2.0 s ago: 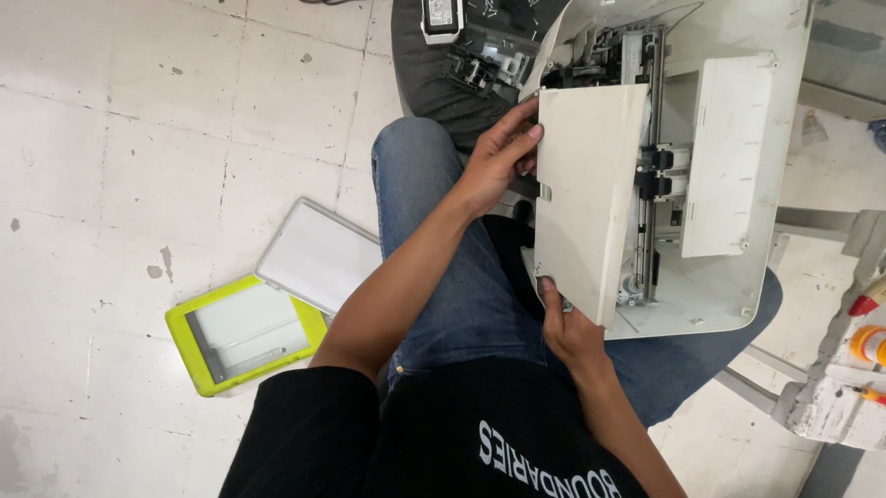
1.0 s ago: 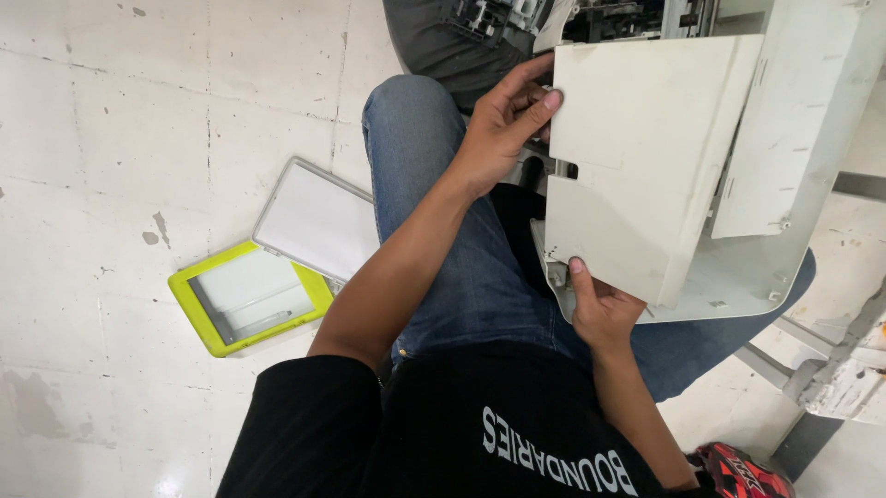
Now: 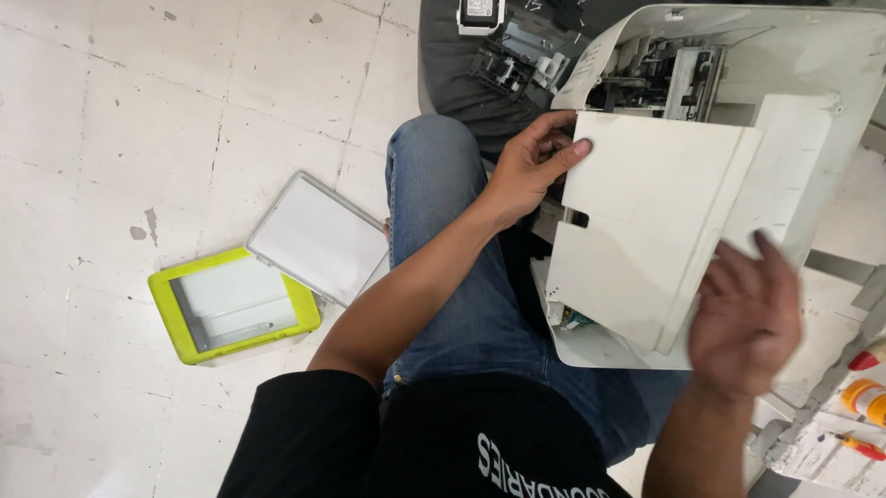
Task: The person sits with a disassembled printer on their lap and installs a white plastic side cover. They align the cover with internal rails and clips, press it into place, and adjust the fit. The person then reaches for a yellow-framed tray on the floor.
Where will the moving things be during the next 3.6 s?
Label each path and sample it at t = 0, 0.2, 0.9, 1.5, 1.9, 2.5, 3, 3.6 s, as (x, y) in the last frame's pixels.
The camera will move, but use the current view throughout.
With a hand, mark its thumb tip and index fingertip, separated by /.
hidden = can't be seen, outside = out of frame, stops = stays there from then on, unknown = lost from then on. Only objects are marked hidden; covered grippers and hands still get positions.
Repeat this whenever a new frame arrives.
white plastic cover panel: (645, 225) (647, 226) (618, 231) (627, 226) (640, 243) (637, 245) (625, 241) (628, 236)
open white printer body: (713, 187) (713, 187) (713, 187) (713, 187) (696, 170) (701, 178) stops
left hand: (582, 147)/(582, 117) (585, 152)/(585, 119) (563, 132)/(571, 120) (569, 139)/(578, 122) (585, 168)/(582, 130) (580, 158)/(584, 125) (580, 154)/(582, 124) (577, 134)/(584, 116)
right hand: (767, 343)/(768, 243) (712, 209)/(773, 136) (639, 154)/(656, 120) (661, 154)/(676, 127) (682, 191)/(715, 155) (674, 192)/(702, 155) (653, 173)/(677, 137) (651, 169)/(677, 136)

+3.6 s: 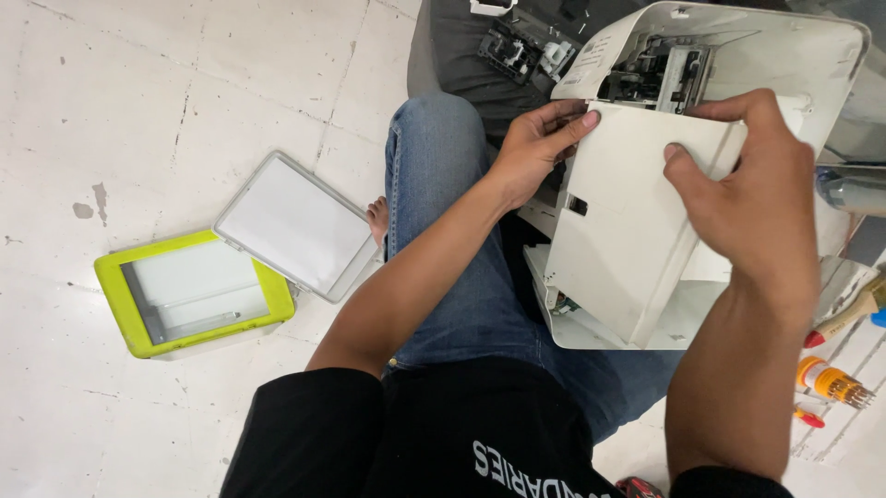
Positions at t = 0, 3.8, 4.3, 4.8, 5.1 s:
open white printer body: (699, 169) hidden (688, 195) (698, 197) (698, 201)

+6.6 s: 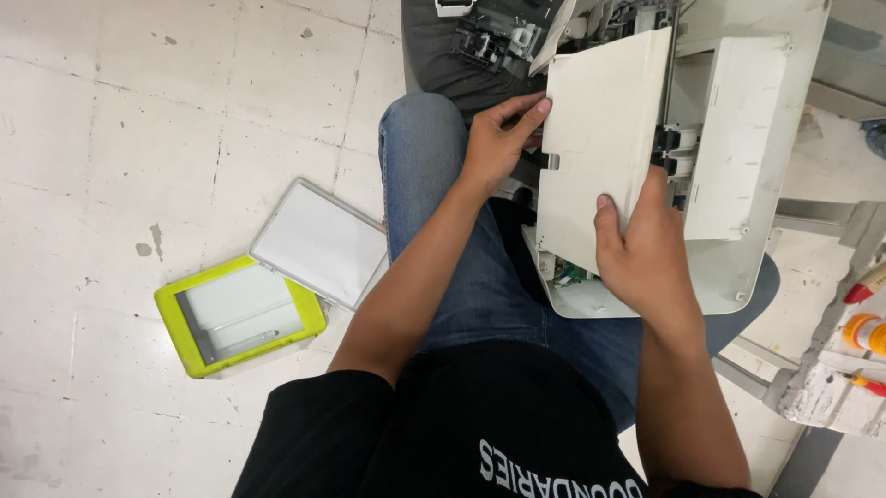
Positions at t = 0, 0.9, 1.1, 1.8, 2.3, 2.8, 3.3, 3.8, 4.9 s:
white plastic cover panel: (599, 152) (565, 164) (559, 167) (562, 155) (586, 147) (614, 143) (613, 146) (611, 137) (607, 140)
left hand: (547, 107)/(549, 95) (534, 129)/(533, 114) (530, 138)/(528, 122) (528, 138)/(533, 132) (538, 138)/(541, 132) (542, 139)/(546, 135) (552, 144)/(549, 141) (553, 152)/(549, 152) (557, 155)/(552, 153)
right hand: (606, 198)/(625, 178) (592, 244)/(602, 209) (588, 241)/(596, 210) (578, 193)/(575, 165) (659, 166)/(627, 145) (644, 185)/(630, 165) (652, 179)/(630, 174) (649, 177)/(631, 179) (627, 171)/(617, 170)

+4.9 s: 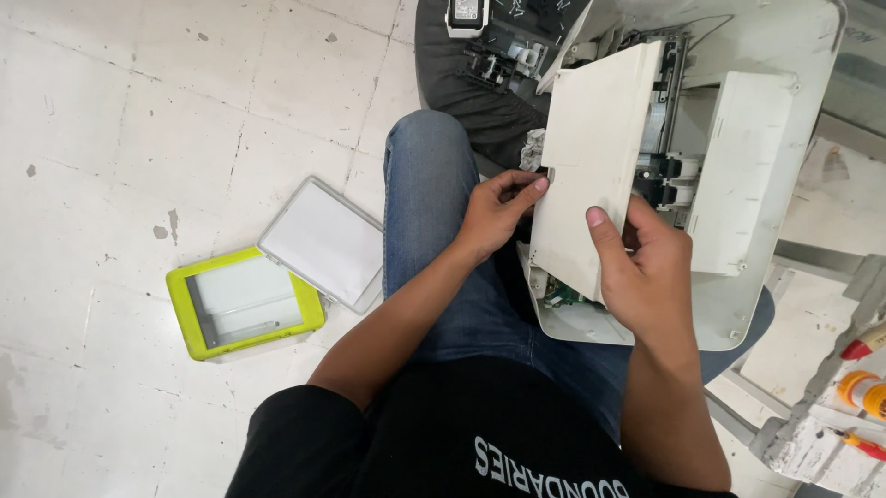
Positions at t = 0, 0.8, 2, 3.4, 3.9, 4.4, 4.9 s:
white plastic cover panel: (591, 173) (593, 174) (609, 179) (637, 170) (629, 174) (615, 171) (615, 177)
open white printer body: (678, 166) (678, 166) (678, 166) (673, 136) (673, 143) (682, 134) (680, 153)
left hand: (546, 181)/(543, 178) (546, 180)/(540, 170) (542, 121)/(540, 116) (516, 261)/(529, 220) (515, 261)/(528, 216) (517, 263)/(532, 224) (532, 267)/(518, 242)
right hand: (600, 207)/(593, 206) (591, 227)/(585, 215) (620, 233)/(616, 215) (624, 259)/(640, 248) (605, 263)/(633, 242) (598, 253)/(618, 244) (529, 260)/(566, 239)

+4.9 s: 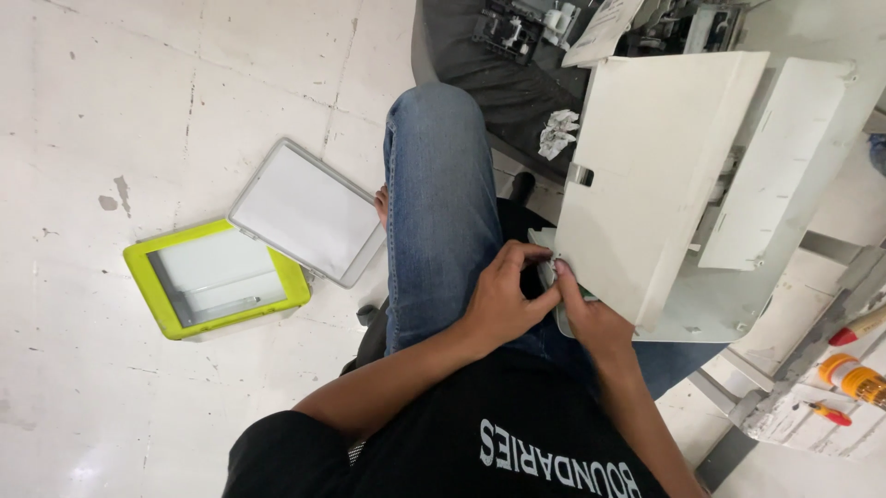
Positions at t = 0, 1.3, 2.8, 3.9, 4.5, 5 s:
white plastic cover panel: (653, 184) (663, 164) (653, 185) (549, 150) (549, 136) (540, 146)
open white printer body: (720, 155) (735, 171) (739, 174) (731, 179) (716, 174) (722, 178)
left hand: (561, 280)/(545, 251) (569, 275)/(553, 260) (571, 301)/(557, 253) (560, 277)/(554, 274) (544, 262)/(530, 285) (555, 252)/(553, 269)
right hand: (553, 267)/(592, 245) (574, 247)/(612, 232) (575, 277)/(586, 282) (527, 266)/(546, 230) (529, 258)/(552, 223) (522, 266)/(541, 239)

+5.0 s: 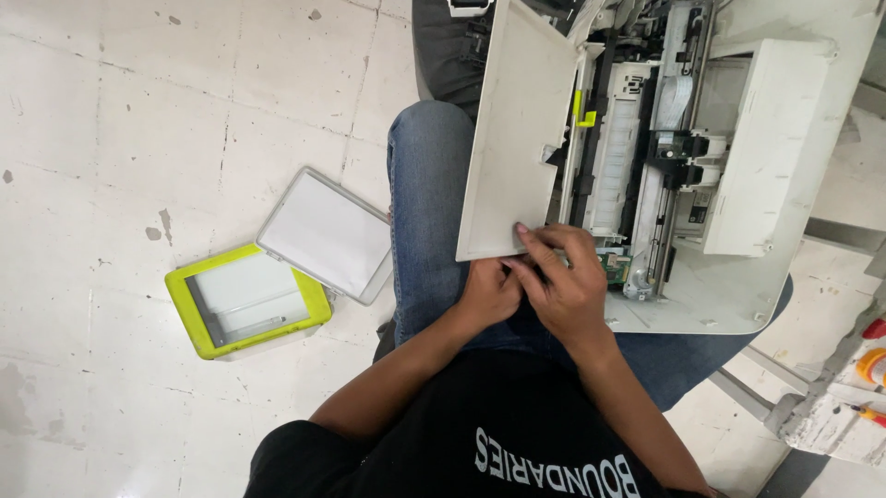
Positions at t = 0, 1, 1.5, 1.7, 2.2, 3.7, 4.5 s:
white plastic cover panel: (515, 138) (512, 143) (518, 143) (514, 145) (514, 145) (546, 128) (493, 148)
open white printer body: (689, 152) (677, 145) (670, 141) (664, 140) (663, 140) (687, 153) (685, 153)
left hand: (539, 239)/(539, 255) (546, 246)/(543, 223) (547, 225)/(529, 200) (547, 226)/(529, 202) (547, 227)/(529, 201) (545, 240)/(517, 194) (513, 247)/(489, 215)
right hand: (509, 255)/(523, 225) (544, 262)/(559, 244) (544, 253)/(560, 242) (540, 246)/(559, 242) (538, 240)/(556, 247) (541, 259)/(558, 242) (536, 264)/(552, 252)

